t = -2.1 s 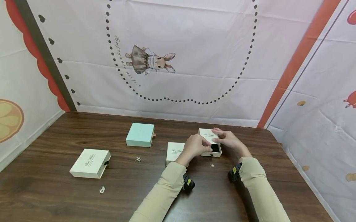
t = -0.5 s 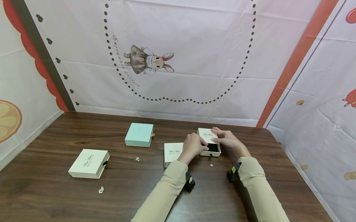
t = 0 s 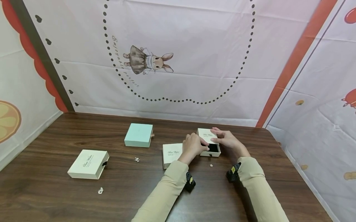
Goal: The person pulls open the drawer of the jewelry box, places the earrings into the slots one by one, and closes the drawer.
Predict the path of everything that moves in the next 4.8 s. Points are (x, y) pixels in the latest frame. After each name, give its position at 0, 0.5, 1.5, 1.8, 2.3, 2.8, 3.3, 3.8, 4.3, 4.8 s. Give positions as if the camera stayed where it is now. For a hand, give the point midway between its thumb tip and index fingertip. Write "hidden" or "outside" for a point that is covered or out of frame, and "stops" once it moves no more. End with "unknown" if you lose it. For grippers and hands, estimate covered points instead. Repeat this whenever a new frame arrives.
left hand: (207, 148) (206, 149) (206, 146) (208, 145) (212, 152) (214, 158) (213, 164) (211, 166) (208, 165) (209, 162)

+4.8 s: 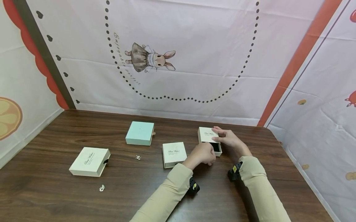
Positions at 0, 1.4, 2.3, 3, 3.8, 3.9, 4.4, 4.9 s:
left hand: (211, 161) (216, 146) (216, 145) (216, 144) (215, 146) stops

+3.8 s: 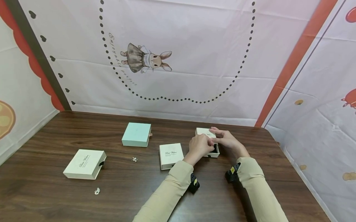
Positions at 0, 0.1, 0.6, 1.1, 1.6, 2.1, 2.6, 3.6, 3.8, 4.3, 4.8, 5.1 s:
left hand: (212, 147) (212, 147) (211, 148) (210, 148) (210, 147) (204, 144) (200, 148) (199, 144) (199, 143) (198, 142) (194, 140) (189, 137)

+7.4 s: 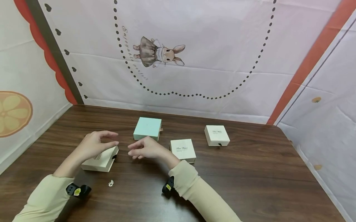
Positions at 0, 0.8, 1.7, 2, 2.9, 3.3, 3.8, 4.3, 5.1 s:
cream drawer jewelry box: (100, 158) (100, 157) (100, 158) (102, 158) (107, 158) stops
left hand: (116, 139) (105, 152) (104, 154) stops
right hand: (126, 151) (111, 159) (114, 162) (117, 163) (127, 164) (120, 175) (108, 185) (108, 186) (112, 187)

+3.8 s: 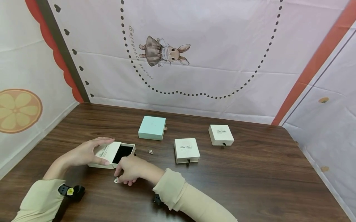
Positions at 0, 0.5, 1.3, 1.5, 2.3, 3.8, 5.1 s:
white heart earring: (117, 178) hidden hidden hidden (123, 156) (122, 148) (120, 149)
right hand: (113, 181) (114, 183) (117, 184) (114, 181) (121, 157) (119, 150) (117, 150)

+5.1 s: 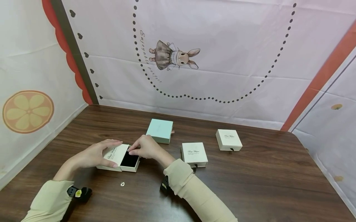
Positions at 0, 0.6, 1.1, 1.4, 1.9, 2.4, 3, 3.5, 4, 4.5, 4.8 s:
white heart earring: (122, 184) (122, 184) (122, 184) (122, 184) (122, 184) (122, 184) (122, 184) (120, 185) (118, 186) (120, 171) (122, 167)
right hand: (125, 152) (127, 155) (128, 155) (128, 154) (127, 163) (120, 176) (116, 183) (117, 186) (117, 184) (117, 170) (119, 168)

